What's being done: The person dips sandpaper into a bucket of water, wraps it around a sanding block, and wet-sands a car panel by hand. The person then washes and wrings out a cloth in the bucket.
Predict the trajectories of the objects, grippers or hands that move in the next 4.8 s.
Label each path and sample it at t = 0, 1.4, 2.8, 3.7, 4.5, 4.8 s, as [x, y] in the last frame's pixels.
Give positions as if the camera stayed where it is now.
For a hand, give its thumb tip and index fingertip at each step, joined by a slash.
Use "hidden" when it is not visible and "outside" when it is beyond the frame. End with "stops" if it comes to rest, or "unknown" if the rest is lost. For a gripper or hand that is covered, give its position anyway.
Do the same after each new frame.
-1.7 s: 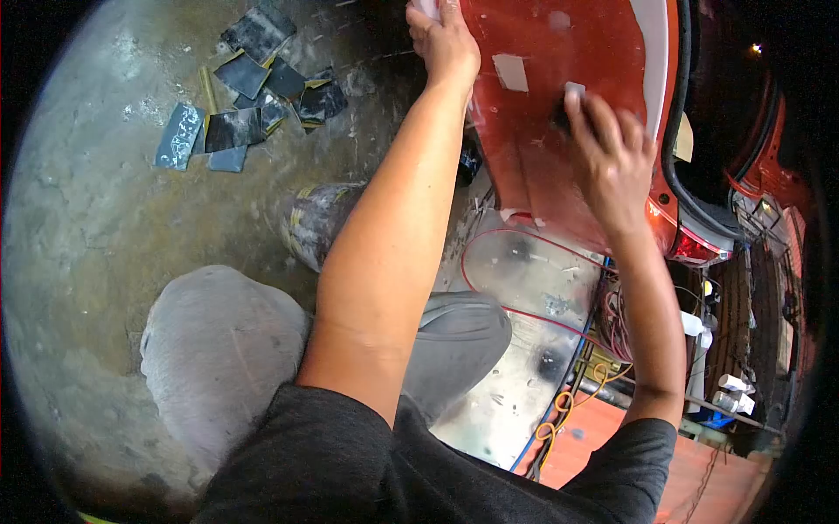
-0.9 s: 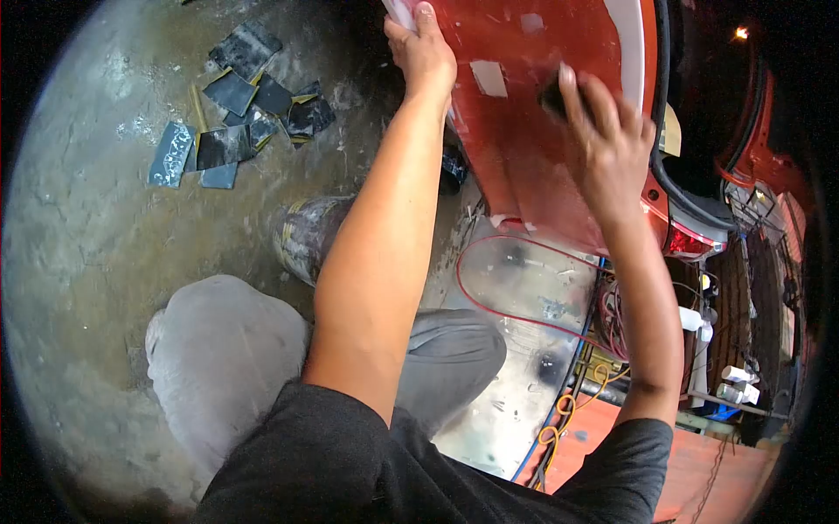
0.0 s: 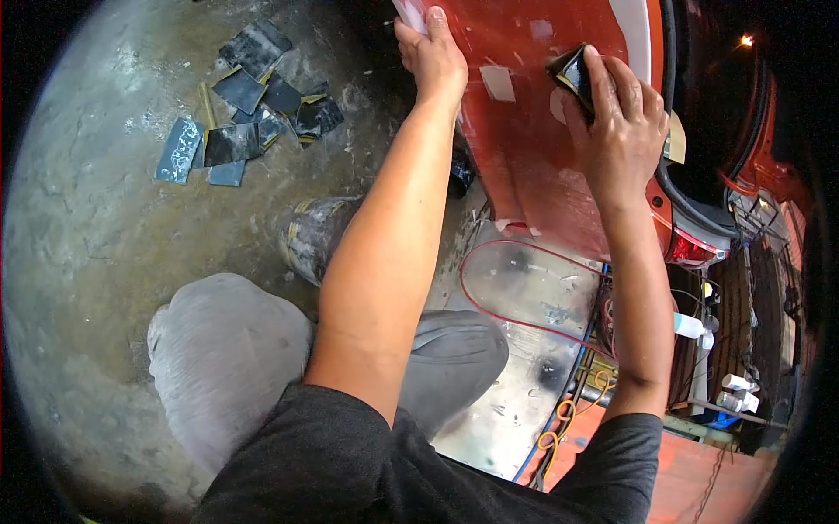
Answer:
sanding block wrapped in dark sandpaper: [575, 79] [547, 111] hidden [541, 136] [542, 133] [416, 69]
left hand: [441, 14]/[398, 15] [439, 13]/[398, 18] [550, 124]/[471, 32] [459, 54]/[439, 51] [563, 130]/[533, 92] [414, 34]/[400, 27]
right hand: [569, 95]/[583, 47] [564, 131]/[551, 82] [343, 257]/[349, 244] [506, 130]/[496, 98] [544, 190]/[576, 144] [340, 255]/[336, 260]

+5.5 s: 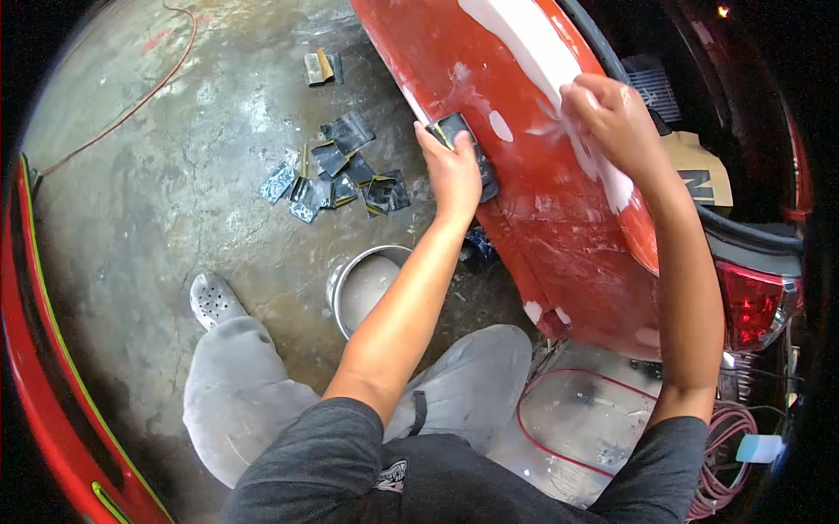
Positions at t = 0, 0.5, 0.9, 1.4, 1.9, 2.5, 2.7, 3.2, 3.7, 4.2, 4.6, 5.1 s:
sanding block wrapped in dark sandpaper: [465, 155] [457, 140] [457, 142] [477, 168] [456, 145] [473, 161] [453, 133] [460, 145] [456, 140] [454, 150] [449, 139] [471, 175]
left hand: [460, 134]/[414, 119] [452, 120]/[403, 107] [452, 119]/[408, 110] [473, 152]/[429, 136] [452, 124]/[417, 111] [464, 140]/[431, 124] [449, 113]/[415, 100] [454, 124]/[421, 110] [450, 120]/[418, 107] [450, 129]/[421, 118] [446, 122]/[416, 113] [469, 156]/[431, 140]
right hand: [567, 93]/[573, 105] [551, 68]/[562, 53] [550, 72]/[555, 37] [553, 69]/[561, 37] [555, 68]/[561, 37] [555, 67]/[557, 39] [554, 62]/[558, 37] [552, 65]/[557, 40] [556, 58]/[563, 33] stops

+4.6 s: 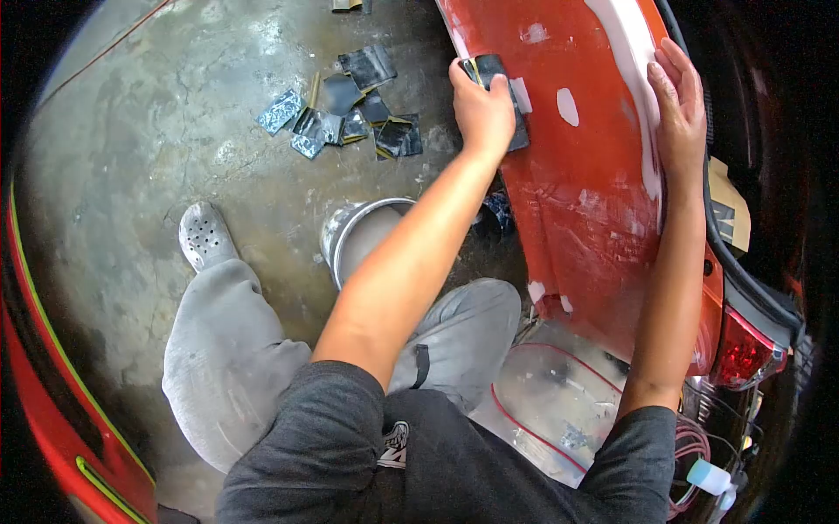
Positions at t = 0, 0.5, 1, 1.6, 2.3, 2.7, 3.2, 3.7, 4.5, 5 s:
sanding block wrapped in dark sandpaper: [498, 100] [518, 147] [505, 116] [508, 133] [516, 127] [456, 89] [514, 124] [494, 95] [515, 124] [511, 104]
left hand: [500, 81]/[466, 62] [521, 125]/[481, 96] [506, 94]/[472, 72] [508, 109]/[475, 85] [518, 107]/[479, 85] [450, 62]/[425, 51] [513, 105]/[477, 84] [494, 72]/[468, 56] [516, 104]/[480, 84] [512, 76]/[484, 61]
right hand: [654, 69]/[665, 45] [651, 66]/[663, 43] [648, 68]/[662, 44] [658, 71]/[669, 48] [403, 261]/[396, 250] [390, 235]/[388, 245] [642, 61]/[650, 64] [633, 58]/[645, 29] [630, 54]/[650, 25] [630, 49]/[651, 18]

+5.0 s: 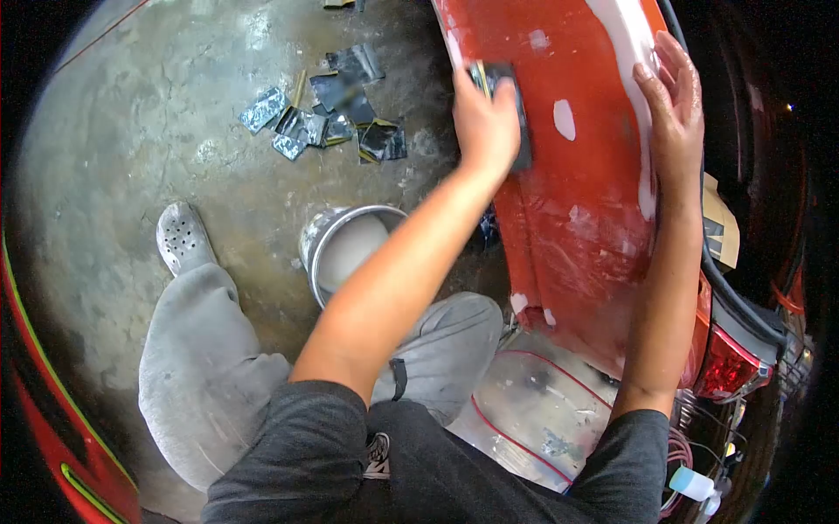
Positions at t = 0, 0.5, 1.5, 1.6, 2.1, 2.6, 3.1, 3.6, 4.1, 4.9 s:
sanding block wrapped in dark sandpaper: [503, 113] [513, 132] [518, 150] [504, 125] [516, 140] [475, 97] [468, 161] [477, 221] [427, 250] [540, 111]
left hand: [507, 84]/[478, 66] [517, 111]/[477, 81] [523, 128]/[484, 103] [508, 99]/[475, 81] [522, 118]/[488, 93] [479, 73]/[449, 58] [473, 134]/[473, 126] [477, 216]/[470, 210] [407, 25]/[417, 29] [475, 120]/[492, 130]
right hand: [636, 64]/[660, 33] [635, 67]/[661, 37] [637, 65]/[662, 35] [640, 66]/[665, 36] [641, 64]/[664, 36] [640, 63]/[668, 35] [598, 110]/[611, 84] [455, 237]/[511, 218] [446, 228]/[414, 213] [514, 117]/[505, 72]

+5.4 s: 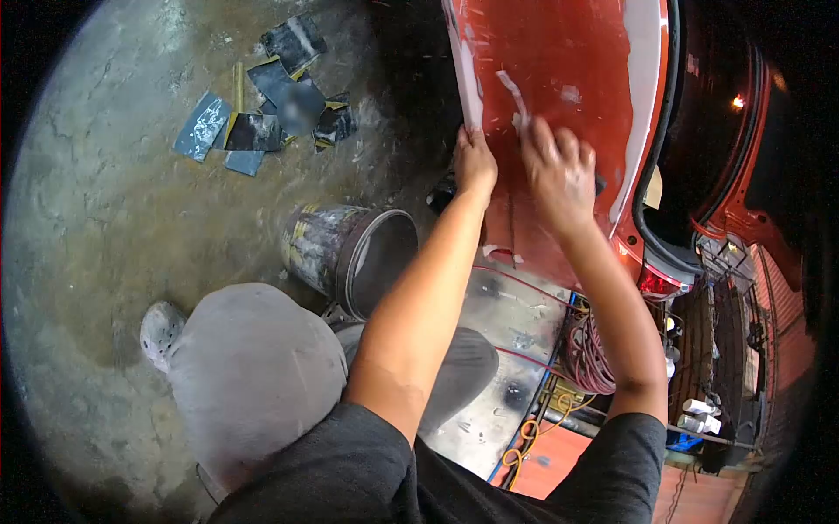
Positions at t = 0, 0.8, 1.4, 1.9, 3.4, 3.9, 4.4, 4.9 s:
sanding block wrapped in dark sandpaper: [561, 165] [560, 182] [552, 163] [554, 138] [547, 126] [552, 175] [553, 147] [552, 147]
left hand: [473, 123]/[466, 125] [471, 122]/[469, 124] [471, 123]/[470, 123] [470, 124]/[474, 123] [444, 111]/[445, 111] [429, 108]/[432, 109] [433, 108]/[429, 110] [433, 116]/[431, 119]
right hand: [536, 158]/[528, 125] [541, 172]/[529, 141] [525, 161]/[516, 132] [527, 137]/[518, 112] [523, 119]/[513, 93] [527, 167]/[517, 140] [524, 136]/[515, 111] [523, 128]/[519, 109]

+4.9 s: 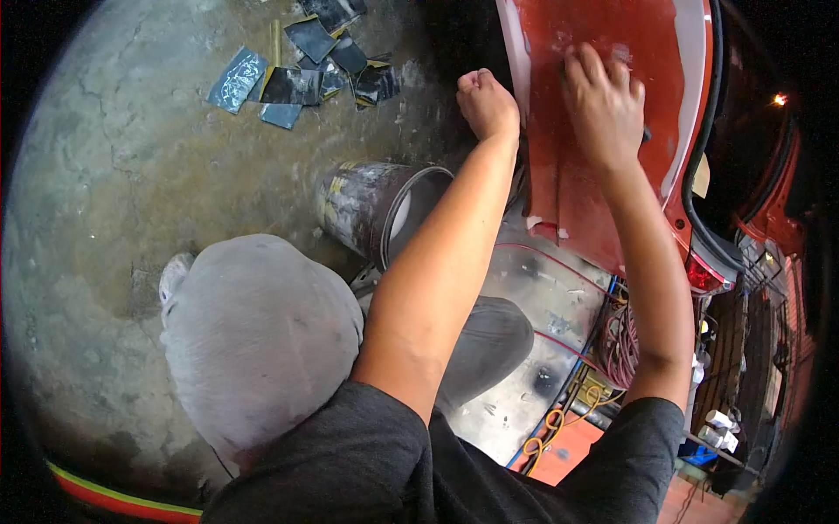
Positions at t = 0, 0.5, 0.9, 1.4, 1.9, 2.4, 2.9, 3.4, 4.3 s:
sanding block wrapped in dark sandpaper: [604, 105] [603, 146] [610, 119] [608, 109] [633, 100] [433, 235] [480, 205] [540, 167] [500, 153]
left hand: [479, 72]/[477, 76] [477, 52]/[475, 56] [473, 55]/[473, 60] [479, 65]/[477, 71] [554, 62]/[468, 38] [550, 122]/[487, 59] [521, 141]/[505, 119] [528, 115]/[511, 106] [505, 164]/[538, 138]
right hand: [574, 84]/[569, 64] [580, 133]/[570, 109] [585, 105]/[576, 78] [589, 95]/[587, 73] [620, 103]/[643, 77] [413, 225]/[408, 221] [383, 198]/[381, 195] [565, 158]/[553, 137] [525, 137]/[515, 119]

